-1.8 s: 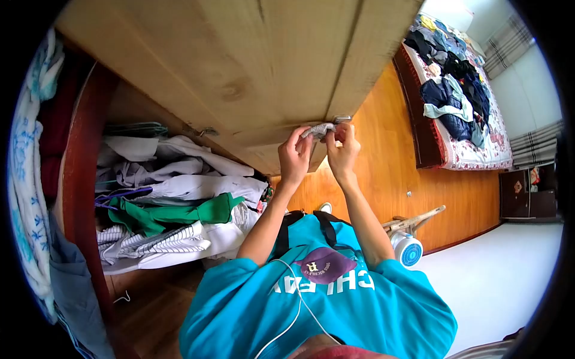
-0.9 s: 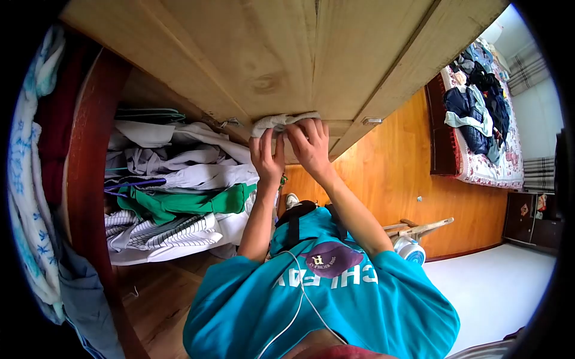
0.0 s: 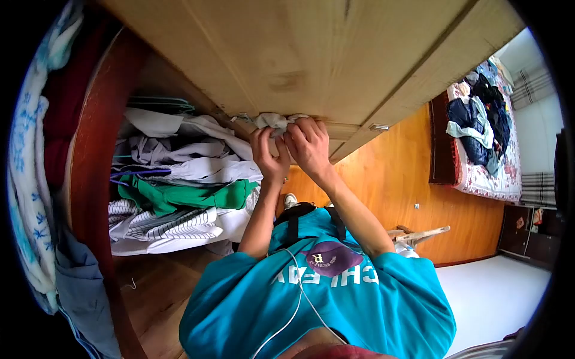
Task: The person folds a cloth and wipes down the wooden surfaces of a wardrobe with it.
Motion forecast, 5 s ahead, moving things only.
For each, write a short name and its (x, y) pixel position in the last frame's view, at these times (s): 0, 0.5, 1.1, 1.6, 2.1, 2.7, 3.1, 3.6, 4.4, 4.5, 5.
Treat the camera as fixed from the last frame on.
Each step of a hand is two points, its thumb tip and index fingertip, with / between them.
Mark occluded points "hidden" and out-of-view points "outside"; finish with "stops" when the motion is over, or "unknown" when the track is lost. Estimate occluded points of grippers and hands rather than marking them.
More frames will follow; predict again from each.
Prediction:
small light grey cloth: (277, 122) (321, 146) (332, 155) (348, 162) (351, 165) (349, 184) (357, 175) (349, 169) (330, 168) (327, 171) (322, 181)
left hand: (278, 134)/(273, 129) (305, 145)/(307, 153) (325, 158)/(320, 160) (345, 161)/(342, 160) (349, 164)/(345, 161) (330, 167)/(329, 163) (338, 172)/(346, 172) (321, 162)/(322, 167) (303, 156)/(307, 158) (305, 157)/(311, 159) (299, 161)/(307, 163)
right hand: (286, 137)/(289, 130) (325, 165)/(325, 161) (339, 164)/(341, 158) (353, 165)/(357, 156) (363, 162)/(364, 157) (358, 170)/(359, 173) (379, 167)/(377, 169) (382, 169)/(379, 172) (362, 163)/(364, 157) (357, 165)/(356, 159) (350, 172)/(328, 173)

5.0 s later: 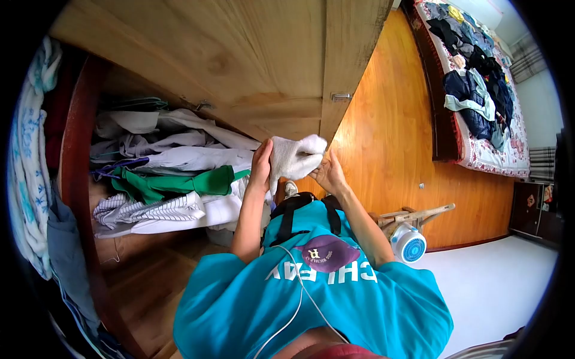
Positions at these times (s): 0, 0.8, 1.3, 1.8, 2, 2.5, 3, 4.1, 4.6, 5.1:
small light grey cloth: (295, 158) (297, 150) (299, 151) (317, 151) (318, 159) (335, 161) (350, 83) (367, 31) (370, 33) (370, 26)
left hand: (269, 140)/(278, 141) (266, 145)/(265, 151) (269, 139)/(262, 145) (308, 163)/(301, 156) (314, 148)/(307, 152) (324, 147)/(331, 147) (340, 97)/(328, 75) (344, 34)/(353, 26) (356, 41)/(361, 28) (351, 33)/(361, 22)
right hand: (330, 149)/(307, 151) (324, 159)/(327, 150) (330, 150)/(334, 147) (329, 145)/(336, 144) (327, 155)/(335, 151) (340, 158)/(345, 148) (360, 86)/(371, 78) (371, 41)/(376, 31) (371, 43)/(376, 33) (372, 35)/(377, 25)

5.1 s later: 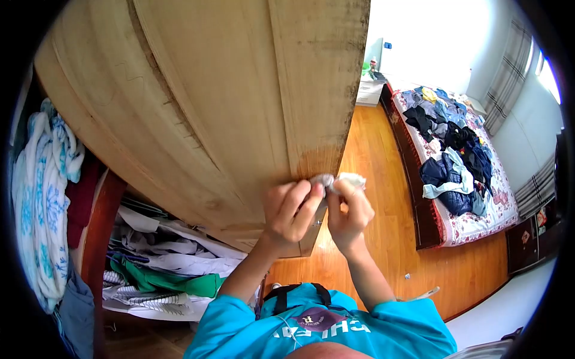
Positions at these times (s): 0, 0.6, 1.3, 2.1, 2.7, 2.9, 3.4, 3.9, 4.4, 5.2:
small light grey cloth: (330, 184) (317, 184) (325, 131) (335, 65) (316, 180) (309, 198) (264, 223) (236, 212) (235, 188) (252, 205)
left hand: (314, 192)/(320, 186) (301, 186)/(304, 179) (304, 133)/(302, 137) (316, 64)/(315, 58) (303, 193)/(300, 192) (298, 212)/(296, 207) (244, 236)/(235, 233) (218, 222)/(209, 212) (219, 193)/(215, 182) (239, 220)/(239, 209)
right hand: (333, 188)/(335, 182) (322, 181)/(329, 176) (341, 131)/(342, 125) (354, 71)/(356, 53) (323, 188)/(324, 183) (320, 202)/(322, 201) (275, 230)/(276, 225) (250, 215)/(252, 203) (246, 190)/(235, 182) (256, 218)/(251, 209)

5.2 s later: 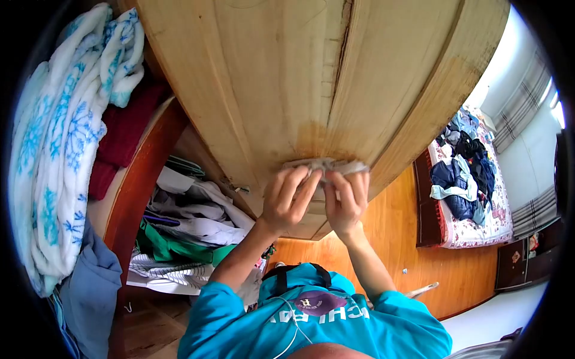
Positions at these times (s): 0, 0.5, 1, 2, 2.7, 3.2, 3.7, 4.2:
small light grey cloth: (326, 167) (329, 175) (351, 149) (284, 195) (303, 201) (251, 173) (236, 156) (236, 159)
left hand: (309, 181)/(314, 169) (311, 188)/(316, 180) (330, 164)/(334, 152) (273, 207)/(274, 200) (291, 215)/(293, 206) (238, 182)/(239, 173) (226, 163)/(222, 153) (221, 168)/(224, 158)
right hand: (325, 181)/(327, 170) (326, 190)/(327, 179) (344, 166)/(346, 152) (285, 209)/(283, 199) (300, 217)/(300, 206) (250, 185)/(247, 173) (237, 167)/(231, 155) (240, 170)/(233, 157)

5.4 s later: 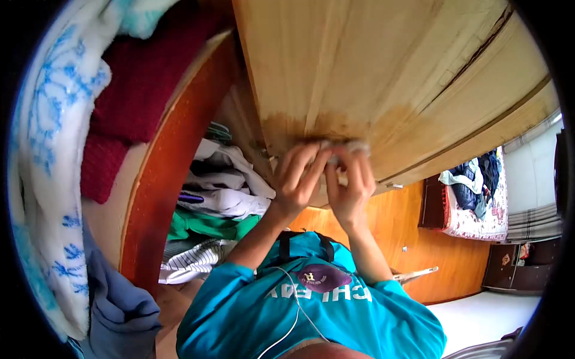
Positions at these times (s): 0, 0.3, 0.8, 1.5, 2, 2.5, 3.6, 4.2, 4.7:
small light grey cloth: (340, 149) (343, 147) (339, 169) (351, 179) (283, 170) (369, 183) (265, 173) (339, 184) (362, 187)
left hand: (317, 165)/(322, 148) (323, 159)/(327, 147) (324, 178)/(331, 171) (344, 190)/(348, 181) (279, 182)/(278, 175) (359, 191)/(365, 182) (259, 182)/(253, 177) (335, 190)/(333, 182) (357, 191)/(355, 183)
right hand: (332, 163)/(335, 150) (333, 161)/(336, 149) (332, 182)/(336, 169) (348, 188)/(352, 180) (287, 187)/(285, 178) (367, 192)/(371, 183) (268, 189)/(265, 180) (342, 195)/(344, 186) (362, 193)/(364, 186)

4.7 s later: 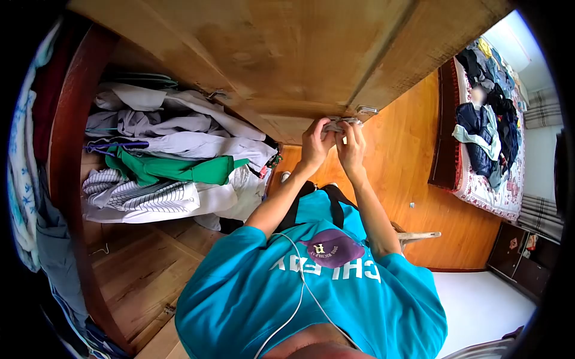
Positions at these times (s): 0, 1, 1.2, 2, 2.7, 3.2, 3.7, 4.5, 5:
small light grey cloth: (338, 125) (262, 148) (257, 147) (236, 98) (246, 105) (236, 106) (164, 40) (141, 65) (73, 144)
left hand: (331, 129)/(329, 120) (253, 153)/(251, 144) (247, 150)/(245, 141) (227, 108)/(222, 103) (238, 114)/(233, 115) (226, 113)/(220, 113) (157, 47)/(142, 47) (139, 99)/(114, 102) (85, 175)/(71, 173)
right hand: (339, 133)/(340, 124) (270, 157)/(271, 144) (268, 149)/(271, 143) (238, 107)/(234, 98) (241, 120)/(237, 115) (237, 117)/(229, 114) (172, 43)/(153, 42) (155, 78)/(137, 75) (90, 168)/(65, 166)

